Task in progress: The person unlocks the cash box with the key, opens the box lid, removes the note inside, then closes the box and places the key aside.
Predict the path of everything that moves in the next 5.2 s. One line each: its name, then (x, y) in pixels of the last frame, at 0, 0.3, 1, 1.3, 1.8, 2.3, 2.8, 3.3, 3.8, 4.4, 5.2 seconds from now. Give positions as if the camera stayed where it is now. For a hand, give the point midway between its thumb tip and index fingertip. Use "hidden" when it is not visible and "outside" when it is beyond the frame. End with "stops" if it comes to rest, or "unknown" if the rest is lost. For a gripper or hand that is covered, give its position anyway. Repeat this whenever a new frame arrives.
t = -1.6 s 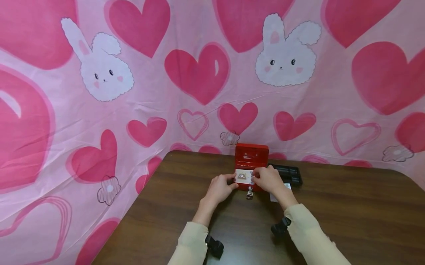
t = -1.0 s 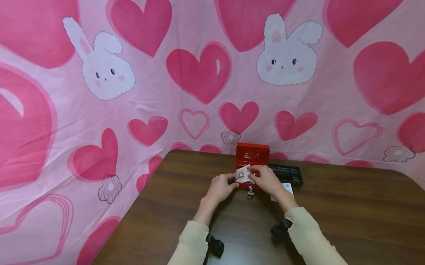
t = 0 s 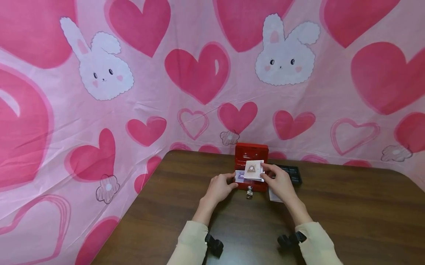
beige folded banknote: (254, 170) (257, 171) (267, 170) (271, 172) (280, 174) (288, 179) (296, 184) (303, 193) (304, 194) (305, 195) (303, 198)
right hand: (262, 170) (265, 171) (276, 168) (279, 169) (288, 171) (295, 175) (303, 180) (310, 190) (313, 193) (308, 189) (290, 179)

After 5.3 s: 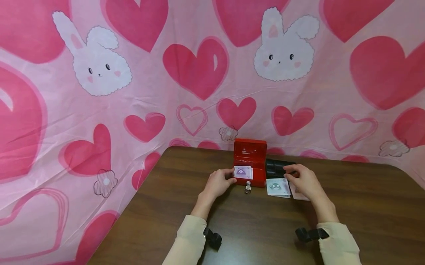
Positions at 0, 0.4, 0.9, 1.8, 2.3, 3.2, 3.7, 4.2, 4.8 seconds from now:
right hand: (286, 173) (277, 173) (267, 174) (253, 171) (249, 175) (246, 170) (248, 169) (253, 167) (256, 166)

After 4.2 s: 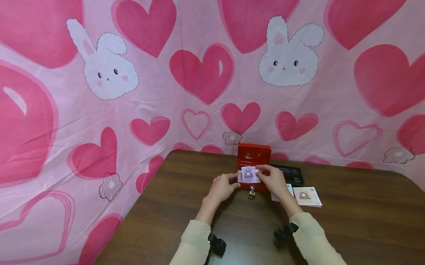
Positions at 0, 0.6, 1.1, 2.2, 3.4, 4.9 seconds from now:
purple folded banknote: (250, 174) (252, 174) (254, 174) (265, 175) (278, 192) (286, 207)
right hand: (257, 171) (260, 170) (262, 170) (272, 171) (286, 185) (292, 201)

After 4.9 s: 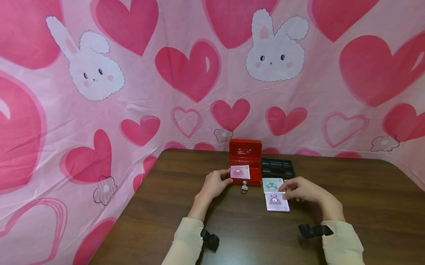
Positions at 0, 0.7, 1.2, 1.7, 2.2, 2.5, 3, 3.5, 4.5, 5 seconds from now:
right hand: (282, 196) (271, 176) (255, 169) (250, 173) (248, 175) (244, 176) (241, 169) (243, 170) (249, 165) (251, 165)

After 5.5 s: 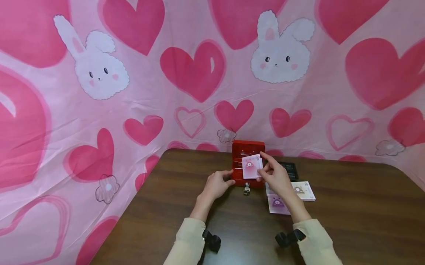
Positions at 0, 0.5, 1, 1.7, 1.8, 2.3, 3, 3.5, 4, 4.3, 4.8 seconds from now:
pink folded banknote: (252, 166) (262, 165) (270, 162) (296, 171) (297, 170) (298, 172) (305, 181) (306, 184) (308, 199) (309, 205) (308, 208)
right hand: (260, 162) (269, 160) (278, 156) (303, 162) (306, 162) (306, 163) (314, 173) (315, 179) (316, 193) stops

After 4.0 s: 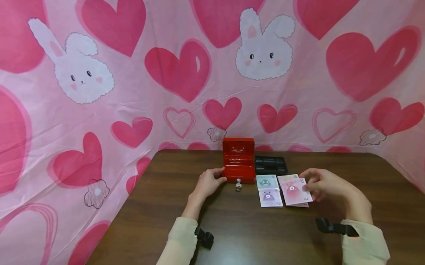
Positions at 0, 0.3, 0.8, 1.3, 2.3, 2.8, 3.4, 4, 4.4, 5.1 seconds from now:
pink folded banknote: (296, 191) (297, 197) (296, 200) stops
right hand: (303, 185) (303, 191) (303, 188) (289, 174) (285, 176) (285, 177) (285, 174) (287, 172) (290, 168) (290, 166)

